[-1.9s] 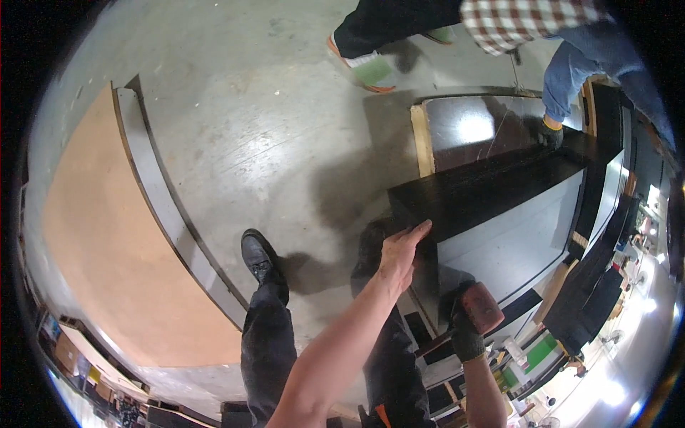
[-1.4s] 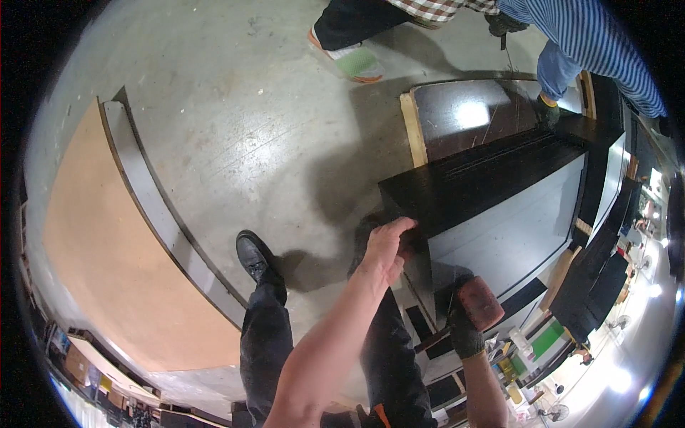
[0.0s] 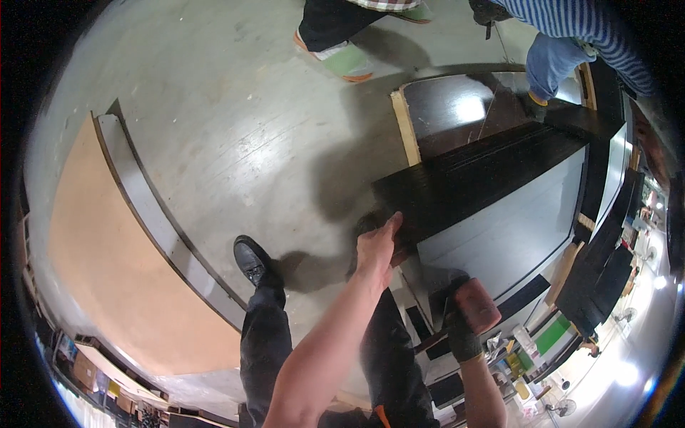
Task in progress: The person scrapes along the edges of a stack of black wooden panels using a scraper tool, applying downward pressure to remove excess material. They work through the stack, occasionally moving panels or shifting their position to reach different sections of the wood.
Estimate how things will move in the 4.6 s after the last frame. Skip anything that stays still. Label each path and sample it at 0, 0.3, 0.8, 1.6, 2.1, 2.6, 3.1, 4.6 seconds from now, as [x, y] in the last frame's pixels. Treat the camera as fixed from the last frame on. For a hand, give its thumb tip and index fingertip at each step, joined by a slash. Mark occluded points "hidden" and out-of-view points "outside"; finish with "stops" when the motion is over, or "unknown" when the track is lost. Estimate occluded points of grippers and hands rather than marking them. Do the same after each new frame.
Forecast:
red-headed mallet: [475, 307] [474, 308] [512, 273] [528, 254] stops
thin metal scraper blade: hidden hidden hidden [483, 265] hidden hidden hidden [480, 242]
left hand: [396, 216]/[403, 223] [395, 215]/[403, 221] [392, 217]/[402, 219] [404, 219]/[404, 222] [410, 215]/[412, 232] [413, 220]/[407, 222] [401, 226]/[399, 222] [471, 266]/[474, 257]
right hand: [451, 312]/[456, 298] [451, 313]/[455, 301] [491, 284]/[491, 269] [485, 278]/[497, 273] [477, 266]/[477, 266] [498, 279]/[485, 257] [482, 269]/[482, 266] [471, 280]/[477, 273]

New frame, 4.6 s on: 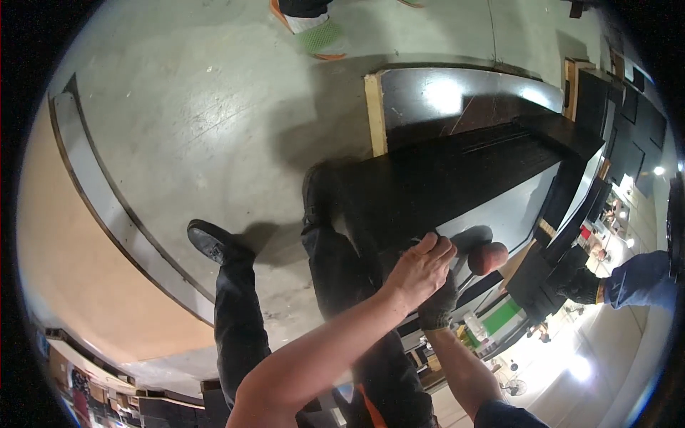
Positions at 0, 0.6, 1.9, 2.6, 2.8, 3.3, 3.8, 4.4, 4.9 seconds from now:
red-headed mallet: [487, 259] [487, 259] [492, 250] stops
thin metal scraper blade: [439, 238] [428, 286] hidden [352, 173] [343, 161] [334, 165] [332, 172] [331, 172] [352, 191]
left hand: [430, 267]/[433, 257] [419, 289]/[415, 273] [409, 256]/[362, 224] [419, 257]/[357, 227] [421, 258]/[360, 228] [419, 259]/[359, 230] [417, 258]/[357, 228] [420, 259]/[359, 230] [417, 259]/[353, 227]
right hand: [427, 275]/[434, 268] [435, 290]/[441, 269] [474, 258]/[480, 252] [369, 177]/[365, 170] [354, 163]/[350, 158] [346, 164]/[341, 160] [349, 171]/[338, 166] [348, 170]/[343, 168] [381, 192]/[363, 188]

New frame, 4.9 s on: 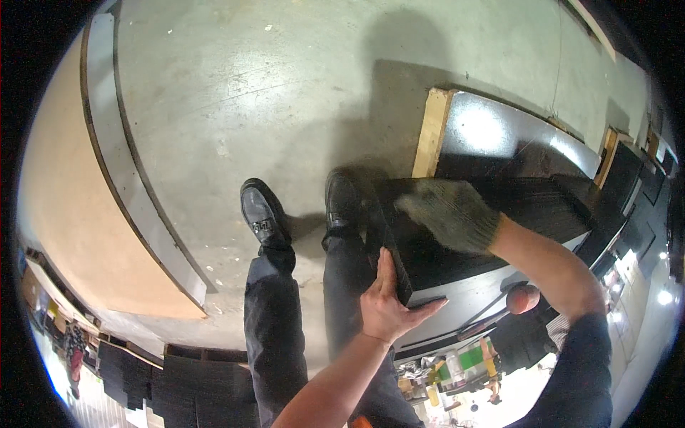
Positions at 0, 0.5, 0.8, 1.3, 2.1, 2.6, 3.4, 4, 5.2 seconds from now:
thin metal scraper blade: [385, 205] [375, 207] [415, 315] [414, 308] [366, 179] [364, 196] [413, 216] [454, 235] [444, 224]
left hand: [438, 298]/[382, 248] [437, 298]/[383, 247] [431, 299]/[381, 246] [438, 297]/[383, 246] [442, 296]/[386, 246] [443, 299]/[385, 248] [441, 298]/[386, 247] [444, 302]/[385, 246] [404, 235]/[390, 236]
right hand: [421, 219]/[403, 208] [409, 233]/[404, 221] [440, 296]/[419, 285] [440, 295]/[425, 285] [391, 188]/[377, 181] [395, 206]/[380, 194] [426, 250]/[411, 231] [471, 257]/[466, 242] [469, 241]/[465, 229]

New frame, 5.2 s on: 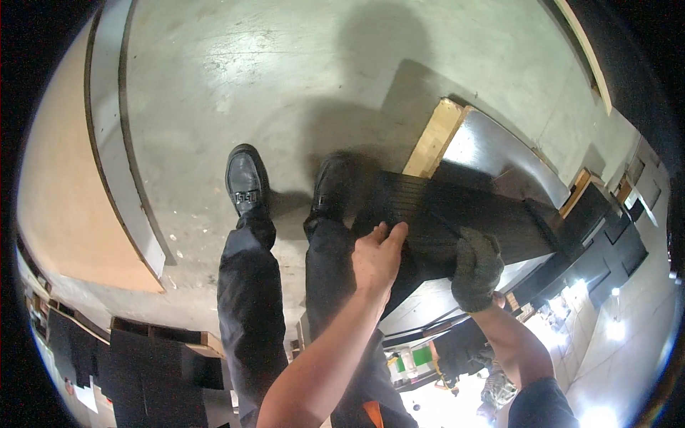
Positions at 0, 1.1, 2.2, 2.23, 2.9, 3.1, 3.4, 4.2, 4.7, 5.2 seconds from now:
thin metal scraper blade: [446, 224] [369, 173] [367, 166] [367, 167] [400, 242] [412, 272] [431, 322] [385, 165] [374, 164] [382, 180]
left hand: [402, 228]/[382, 228] [408, 310]/[372, 247] [408, 312]/[370, 251] [408, 313]/[370, 253] [407, 311]/[371, 252] [409, 310]/[371, 251] [408, 309]/[372, 250] [416, 307]/[374, 248] stops
right hand: [466, 243]/[465, 231] [386, 176]/[382, 168] [390, 171]/[378, 164] [390, 172]/[378, 164] [431, 253]/[415, 246] [420, 226]/[401, 212] [446, 293]/[433, 281] [413, 181]/[409, 170] [397, 169]/[396, 162] [410, 199]/[402, 190]

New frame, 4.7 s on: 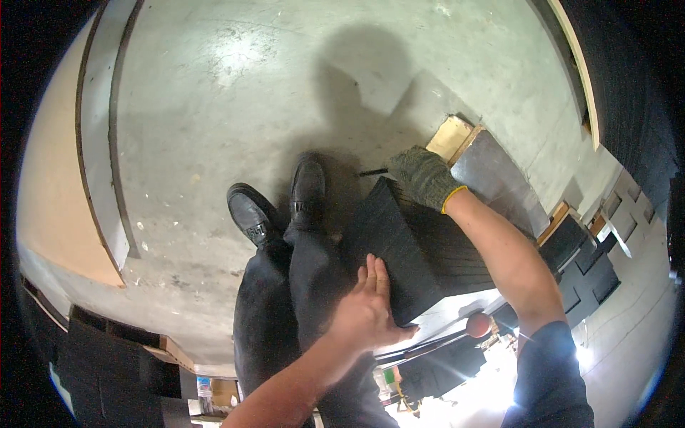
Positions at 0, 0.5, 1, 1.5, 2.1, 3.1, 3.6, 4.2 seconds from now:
thin metal scraper blade: [374, 172] [385, 188] hidden hidden [378, 178] [373, 180] [371, 181] hidden
right hand: [398, 181]/[396, 174] [414, 212]/[405, 201] [435, 257]/[421, 242] [461, 312]/[450, 295] [406, 177]/[393, 168] [420, 193]/[401, 180] [402, 182]/[391, 174] [444, 263]/[425, 256]

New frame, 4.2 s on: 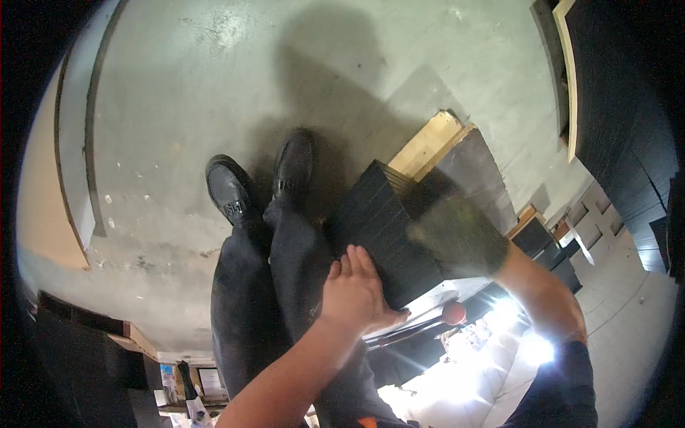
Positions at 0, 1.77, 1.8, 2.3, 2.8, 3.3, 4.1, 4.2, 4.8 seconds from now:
thin metal scraper blade: hidden hidden hidden [360, 148] [410, 243] [356, 163] hidden hidden hidden
right hand: [436, 249]/[419, 242] [440, 253]/[425, 231] [430, 224]/[416, 203] [385, 164]/[384, 161] [434, 236]/[419, 228] [385, 170]/[376, 159] [448, 291]/[431, 282] [441, 265]/[426, 250] [447, 318]/[436, 299]

